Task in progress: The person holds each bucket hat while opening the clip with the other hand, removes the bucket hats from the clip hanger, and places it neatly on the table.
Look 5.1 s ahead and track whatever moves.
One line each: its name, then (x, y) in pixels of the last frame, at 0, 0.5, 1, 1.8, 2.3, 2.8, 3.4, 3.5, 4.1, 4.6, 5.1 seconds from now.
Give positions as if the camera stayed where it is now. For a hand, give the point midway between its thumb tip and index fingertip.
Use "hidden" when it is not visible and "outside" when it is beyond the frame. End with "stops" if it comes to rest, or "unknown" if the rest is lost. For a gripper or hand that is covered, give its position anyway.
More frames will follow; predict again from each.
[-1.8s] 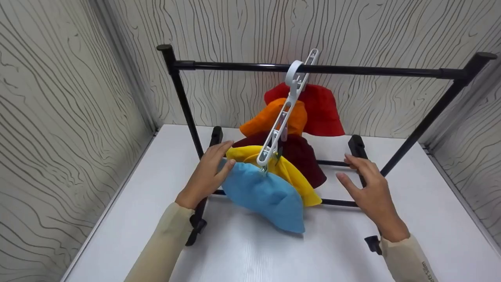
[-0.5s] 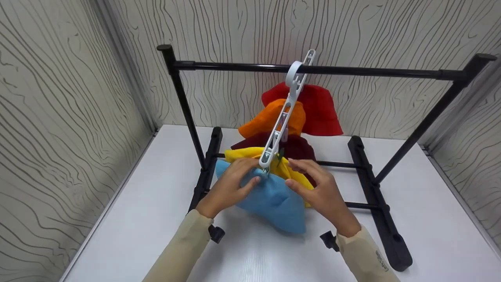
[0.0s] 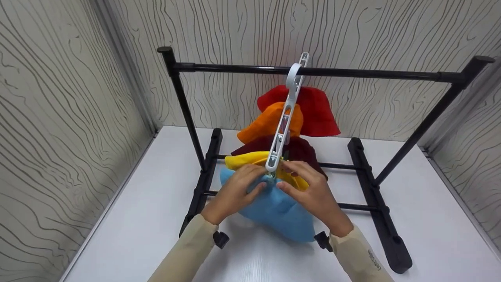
light blue bucket hat: (274, 208) (273, 207) (275, 212) (277, 212) (277, 212) (276, 213) (273, 214) (272, 213) (264, 215) (253, 212) (240, 210)
left hand: (275, 184) (282, 188) (282, 191) (283, 191) (284, 191) (284, 193) (281, 196) (280, 196) (273, 196) (259, 192) (245, 188)
right hand: (286, 180) (284, 181) (286, 181) (289, 180) (291, 180) (292, 179) (292, 180) (292, 181) (293, 183) stops

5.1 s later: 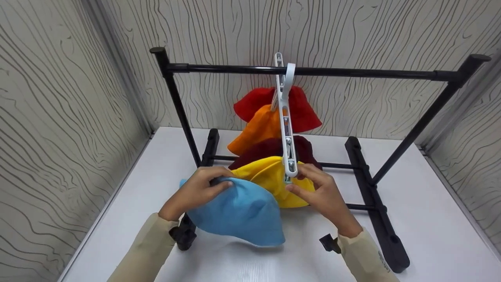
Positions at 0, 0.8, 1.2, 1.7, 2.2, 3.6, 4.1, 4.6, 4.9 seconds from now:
light blue bucket hat: (236, 211) (214, 208) (206, 207) (197, 205) (186, 200) (163, 190) (158, 196) (156, 202) (154, 205)
left hand: (241, 190) (215, 187) (207, 186) (193, 184) (179, 179) (141, 174) (131, 181) (124, 192) (123, 197)
right hand: (294, 183) (300, 187) (302, 189) (306, 190) (307, 188) (319, 184) stops

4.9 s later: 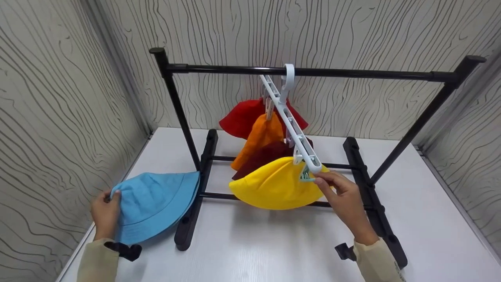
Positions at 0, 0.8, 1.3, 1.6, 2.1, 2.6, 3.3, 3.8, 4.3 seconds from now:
left hand: (122, 197) (121, 207) (125, 212) (125, 214) (126, 215) (128, 215) (132, 217) (130, 215) (138, 209)

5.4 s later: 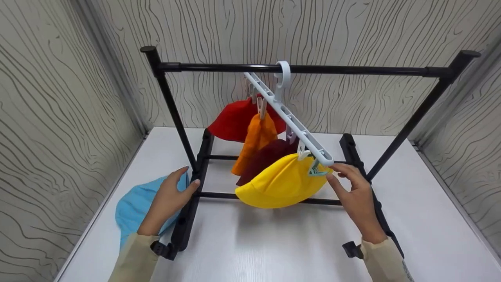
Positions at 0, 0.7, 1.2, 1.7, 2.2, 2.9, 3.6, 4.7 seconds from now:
left hand: (199, 180) (243, 174) (264, 175) (272, 175) (279, 176) (281, 175) (283, 177) (281, 181)
right hand: (334, 178) (332, 162) (325, 156) (322, 153) (317, 153) (306, 153) (302, 156) (298, 157)

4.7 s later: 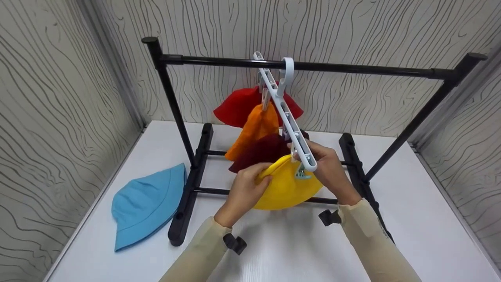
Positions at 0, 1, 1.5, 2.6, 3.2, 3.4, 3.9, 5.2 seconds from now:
yellow bucket hat: (284, 184) (285, 185) (285, 185) hidden (282, 188) (283, 188) (284, 191) (280, 198)

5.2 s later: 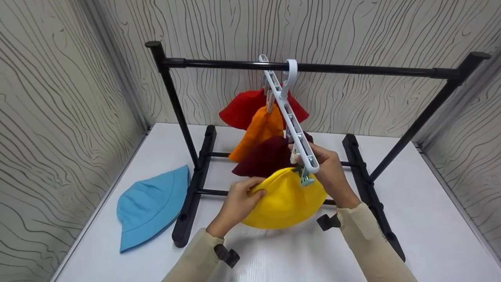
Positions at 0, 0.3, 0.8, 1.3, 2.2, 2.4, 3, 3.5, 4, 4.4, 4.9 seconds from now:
yellow bucket hat: (283, 200) (283, 201) (280, 204) (278, 206) (275, 215) (272, 217) (263, 221) (255, 222) (251, 222) (249, 222) (244, 221)
left hand: (275, 193) (273, 195) (271, 197) (269, 199) (266, 205) (265, 207) (258, 209) (251, 210) (245, 207) (240, 207) (235, 205)
right hand: (300, 156) (301, 156) (302, 156) (302, 156) (302, 162) (302, 163) (303, 166) (303, 170) (305, 170) stops

